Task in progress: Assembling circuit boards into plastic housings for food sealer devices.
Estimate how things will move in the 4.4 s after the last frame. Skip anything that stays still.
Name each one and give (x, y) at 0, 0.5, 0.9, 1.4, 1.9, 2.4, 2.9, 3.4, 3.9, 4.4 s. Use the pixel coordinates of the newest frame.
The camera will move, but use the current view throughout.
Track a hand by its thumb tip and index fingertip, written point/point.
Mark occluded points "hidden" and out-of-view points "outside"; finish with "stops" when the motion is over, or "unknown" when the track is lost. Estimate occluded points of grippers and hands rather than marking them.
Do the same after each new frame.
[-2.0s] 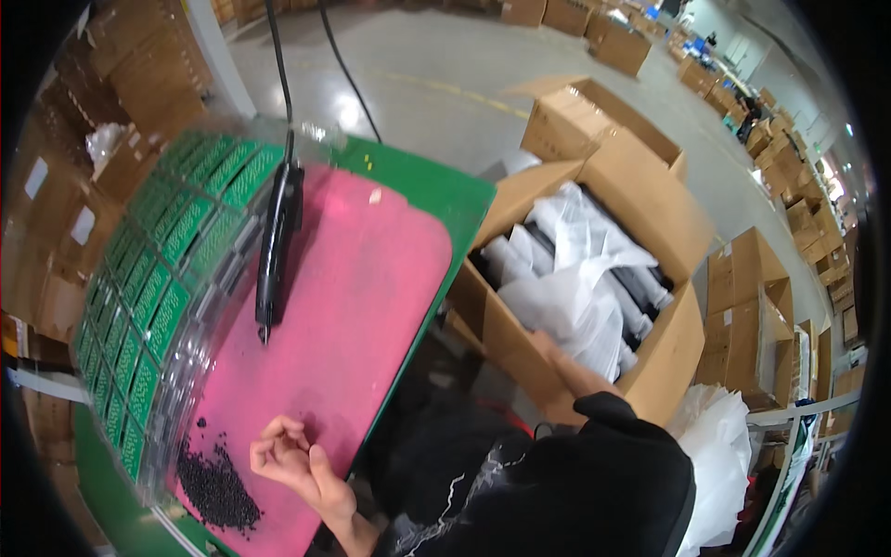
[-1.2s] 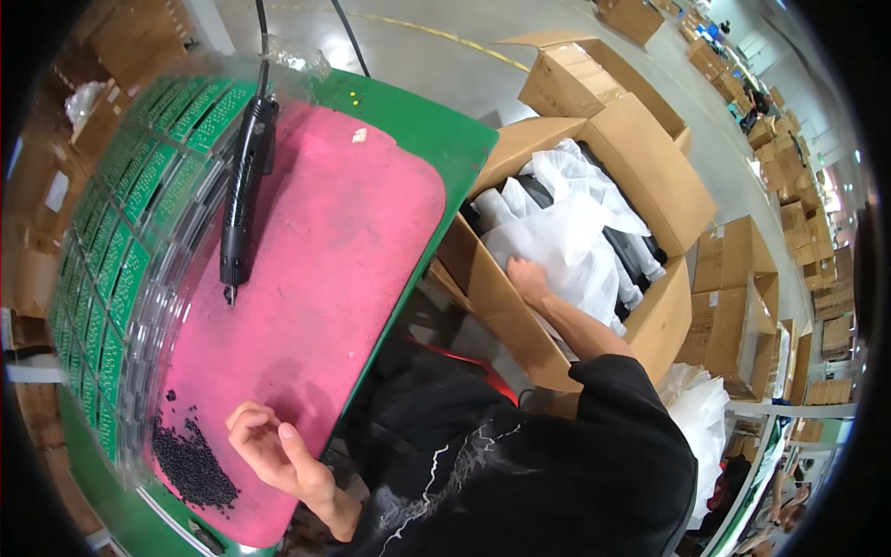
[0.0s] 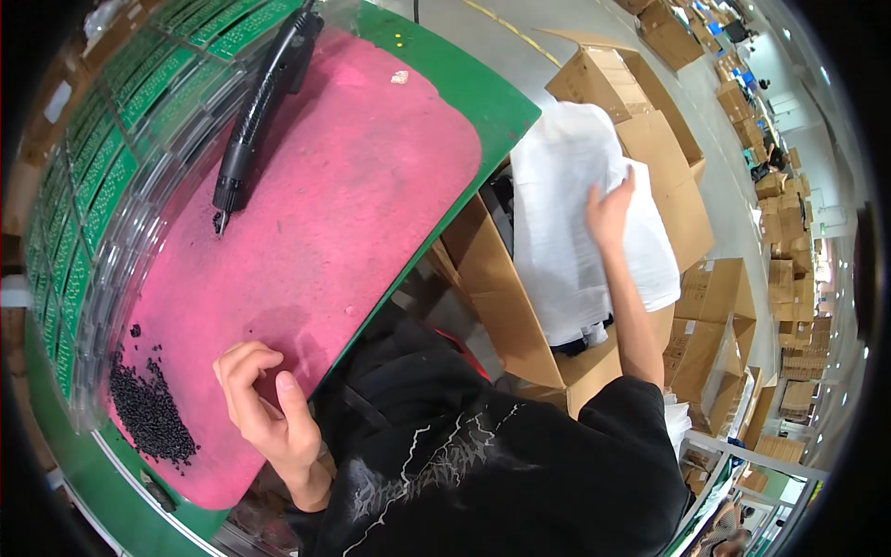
black plastic housing: (498, 209) (498, 212) (659, 247) (326, 422) (219, 389) (268, 369) stops
green circuit board: hidden hidden hidden (166, 116) (166, 116) (128, 103) (135, 335) (248, 353) (243, 327) (241, 330)
white foam wrap: (585, 230) (468, 343) stops
left hand: (291, 370)/(275, 360) (296, 370)/(284, 359) (494, 405)/(503, 363) (312, 433)/(263, 335) (192, 362)/(148, 326) (169, 330)/(135, 303) (160, 356)/(90, 329) (256, 402)/(197, 343) (261, 381)/(207, 335) (261, 383)/(208, 337)
right hand: (605, 180)/(620, 166) (505, 250)/(511, 261) (706, 220)/(683, 225) (569, 296)/(497, 226) (229, 199)/(206, 168) (167, 81)/(145, 61) (147, 271)/(118, 271) (353, 362)/(278, 254) (318, 291)/(264, 246) (319, 291)/(261, 251)

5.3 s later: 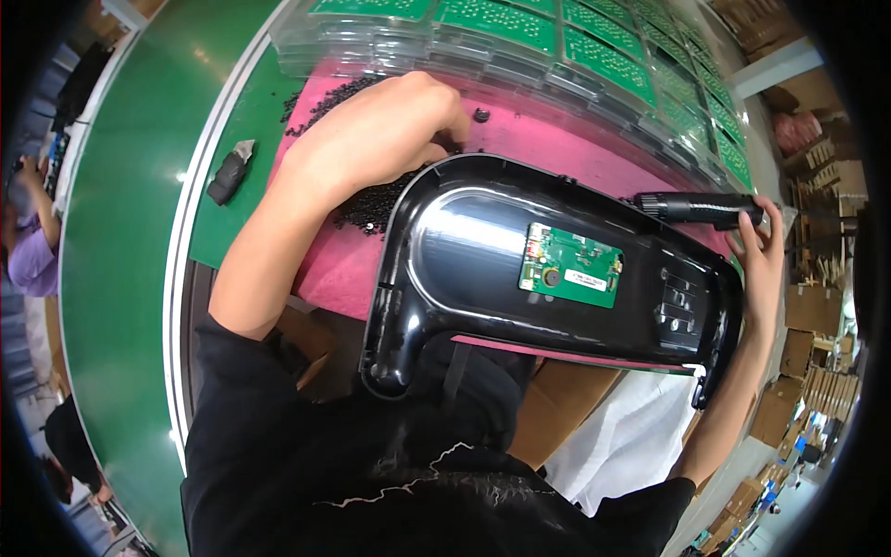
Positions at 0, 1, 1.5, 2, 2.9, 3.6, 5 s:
black electric screwdriver: (696, 209) (723, 299) (716, 313) (707, 308) (725, 291) (725, 267) (694, 340)
left hand: (440, 152)/(458, 131) (556, 215)/(565, 208) (559, 250)/(572, 230) (541, 239)/(555, 223) (521, 272)/(540, 255) (512, 259)/(542, 252) (540, 250)/(553, 238)
right hand: (745, 215)/(753, 197) (830, 374)/(824, 309) (820, 398)/(819, 328) (814, 381)/(809, 297) (795, 292)/(771, 247) (769, 272)/(726, 211) (775, 467)/(795, 354)

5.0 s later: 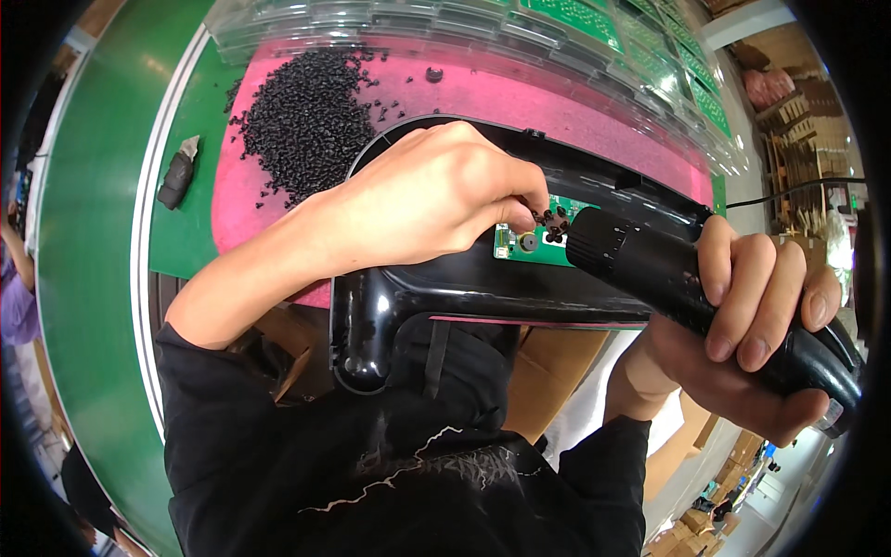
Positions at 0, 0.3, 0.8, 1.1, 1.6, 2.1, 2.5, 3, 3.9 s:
black electric screwdriver: (703, 304) (704, 260) (690, 220) (689, 220) (668, 196) (691, 208) (713, 272) (686, 270) (706, 264)
left hand: (514, 213)/(528, 199) (513, 199)/(508, 190) (496, 197)/(473, 183) (497, 199)/(479, 182) (496, 195)/(481, 176) (503, 200)/(491, 183) (534, 220)/(537, 198) (479, 234)/(489, 209) (478, 217)/(465, 206)
right hand: (796, 440)/(811, 315) (822, 346)/(792, 234) (797, 236)/(727, 152) (792, 245)/(726, 144) (776, 206)/(679, 132) (782, 220)/(681, 127) (838, 378)/(830, 284) (775, 327)/(699, 206) (738, 390)/(633, 202)

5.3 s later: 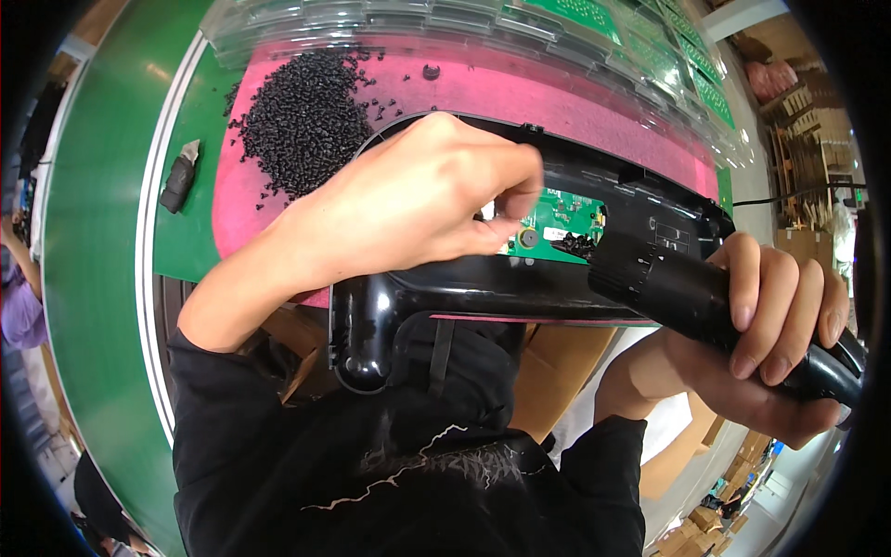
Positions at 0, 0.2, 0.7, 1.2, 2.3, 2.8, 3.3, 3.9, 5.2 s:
black electric screwdriver: (724, 309) (726, 315) (711, 316) (731, 275) (717, 271) (700, 296) (701, 293) (707, 301) (720, 269)
left hand: (490, 222)/(498, 198) (539, 241)/(524, 210) (534, 254)/(509, 227) (478, 201)/(434, 104) (474, 137)/(537, 91) (505, 254)/(521, 219) (509, 221)/(516, 208) (511, 245)/(524, 215) (494, 238)/(512, 223)
right hand: (810, 428)/(822, 333) (816, 438)/(829, 346) (802, 447)/(821, 351) (815, 309)/(772, 221) (785, 342)/(755, 240) (813, 390)/(814, 309) (813, 417)/(810, 305) (814, 416)/(823, 319) (780, 363)/(743, 239)

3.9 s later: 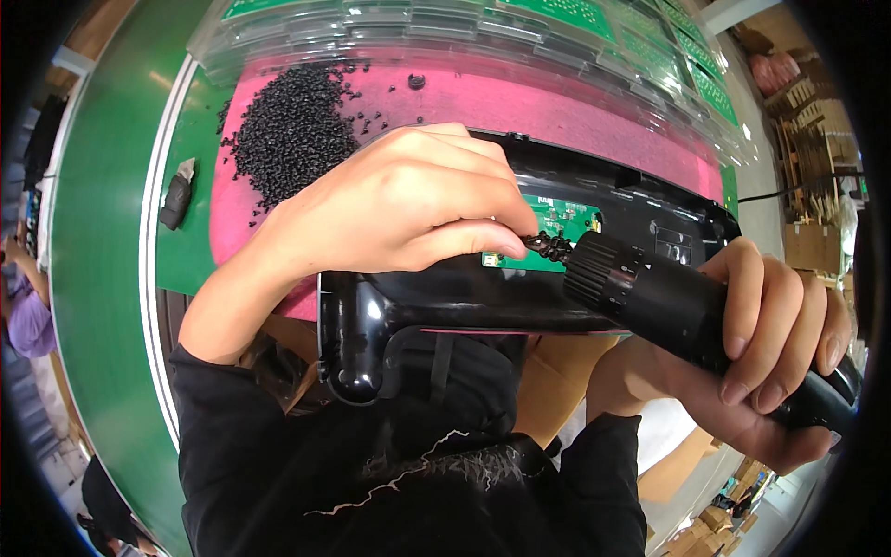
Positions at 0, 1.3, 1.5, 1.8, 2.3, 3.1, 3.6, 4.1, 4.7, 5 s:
black plastic housing: (508, 285) (508, 285) (508, 285) (523, 265) (602, 232) hidden hidden hidden hidden hidden
green circuit board: (548, 231) (548, 231) (548, 231) (554, 244) (501, 229) hidden hidden hidden hidden hidden
black electric screwdriver: (707, 320) (723, 286) (733, 276) (715, 210) (666, 136) stops
white foam wrap: (657, 429) (657, 429) (657, 429) (657, 429) (657, 429) (621, 396) (599, 419) (718, 552) (428, 556) (420, 537)
left hand: (503, 262)/(517, 231) (488, 253)/(507, 237) (492, 218)/(513, 203) (456, 151)/(478, 117) (376, 140)/(391, 122) (46, 242)/(43, 221) (98, 194)/(80, 183) (540, 311)/(569, 302) (555, 272)/(573, 257) (605, 318)/(617, 297)
right hand: (810, 447)/(829, 344) (780, 390)/(748, 257) (783, 397)/(736, 248) (792, 177)/(763, 161) (752, 364)/(769, 384) (633, 395)/(625, 386) (572, 378)/(581, 381) unknown

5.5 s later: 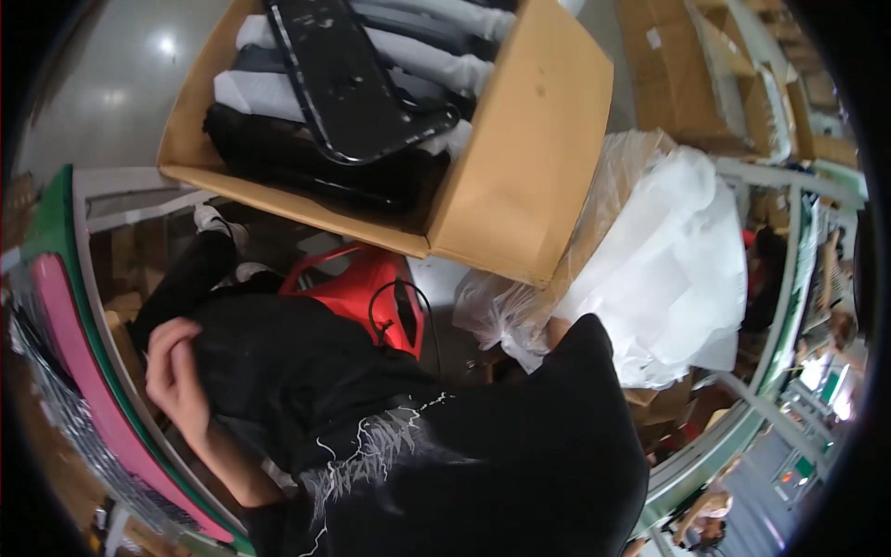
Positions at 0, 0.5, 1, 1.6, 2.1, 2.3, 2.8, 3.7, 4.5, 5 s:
black plastic housing: (341, 77) (341, 77) (370, 79) (90, 281) (130, 444) (137, 421) (140, 412) (146, 437) stops
green circuit board: hidden hidden hidden hidden (85, 456) (85, 456) (80, 439) (120, 463) (133, 432) (136, 428)
white foam wrap: (661, 272) (643, 268) (643, 268) hidden hidden hidden hidden hidden hidden hidden
left hand: (181, 346)/(187, 333) (282, 309)/(286, 299) (279, 281)/(283, 265) (166, 414)/(123, 380) (168, 499)/(152, 499) (139, 466)/(123, 468) (137, 455)/(126, 453) (146, 477)/(109, 461) (168, 452)/(134, 444) (172, 452)/(136, 443)
right hand: (585, 412)/(588, 397) (553, 349)/(559, 340) (430, 124)/(444, 113) (144, 294)/(136, 245) (103, 392)/(100, 391) (71, 424)/(61, 429) (67, 418)/(65, 426) (100, 418)/(94, 411) (129, 391)/(105, 395) unknown

